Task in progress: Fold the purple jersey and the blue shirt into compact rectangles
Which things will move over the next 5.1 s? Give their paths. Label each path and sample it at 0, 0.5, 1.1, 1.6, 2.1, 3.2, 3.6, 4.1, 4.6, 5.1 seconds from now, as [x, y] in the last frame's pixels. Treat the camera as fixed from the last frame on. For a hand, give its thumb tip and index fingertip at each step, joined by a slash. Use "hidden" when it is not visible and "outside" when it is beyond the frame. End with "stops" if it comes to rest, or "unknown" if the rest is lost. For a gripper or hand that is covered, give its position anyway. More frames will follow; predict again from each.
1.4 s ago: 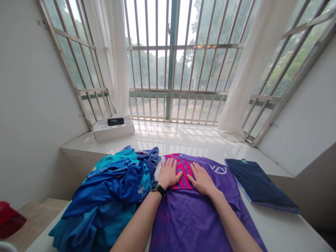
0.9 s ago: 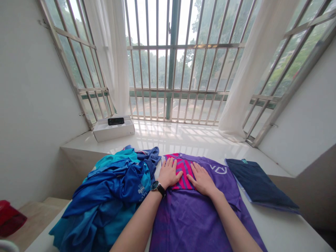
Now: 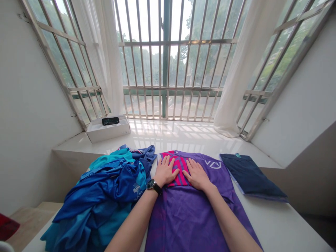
right hand: [183, 171]/[187, 161] [182, 166]/[186, 158] [181, 167]/[186, 158] [185, 163]/[191, 156] [183, 170]/[189, 161] [206, 172]/[210, 164] [209, 172]/[218, 165] [209, 171]/[218, 164] [206, 171]/[214, 164] [203, 174]/[208, 166]

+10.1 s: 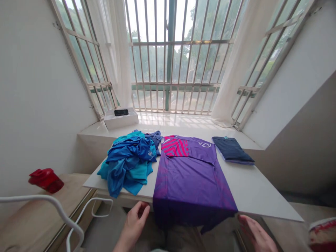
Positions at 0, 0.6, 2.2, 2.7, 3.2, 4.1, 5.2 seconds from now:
purple jersey with pink stripes: [190, 180] [187, 179] hidden hidden [190, 187] [189, 180] [190, 177]
left hand: [150, 206]/[150, 210] [160, 211]/[156, 209] unknown

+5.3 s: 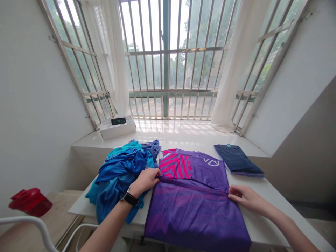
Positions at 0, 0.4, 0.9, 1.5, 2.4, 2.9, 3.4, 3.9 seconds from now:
purple jersey with pink stripes: [193, 194] [194, 193] [193, 193] [193, 193] [193, 192] [191, 184] stops
left hand: [158, 179]/[160, 178] [159, 178]/[159, 179] [163, 179]/[165, 179] [168, 181]/[170, 178] [170, 179]/[174, 171] [181, 181]/[179, 168] [181, 175]/[178, 163] [179, 198]/[174, 177]
right hand: [227, 195]/[232, 199] [225, 194]/[229, 197] [222, 194]/[227, 196] [219, 193]/[223, 197] [217, 190]/[216, 183] [205, 188]/[208, 175] [204, 180]/[205, 169] [211, 206]/[212, 186]

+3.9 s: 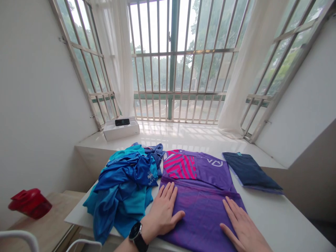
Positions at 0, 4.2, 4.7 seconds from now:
purple jersey with pink stripes: [200, 197] [205, 214] [209, 217]
left hand: [184, 213]/[180, 188] outside/[164, 251] [161, 227]/[164, 224]

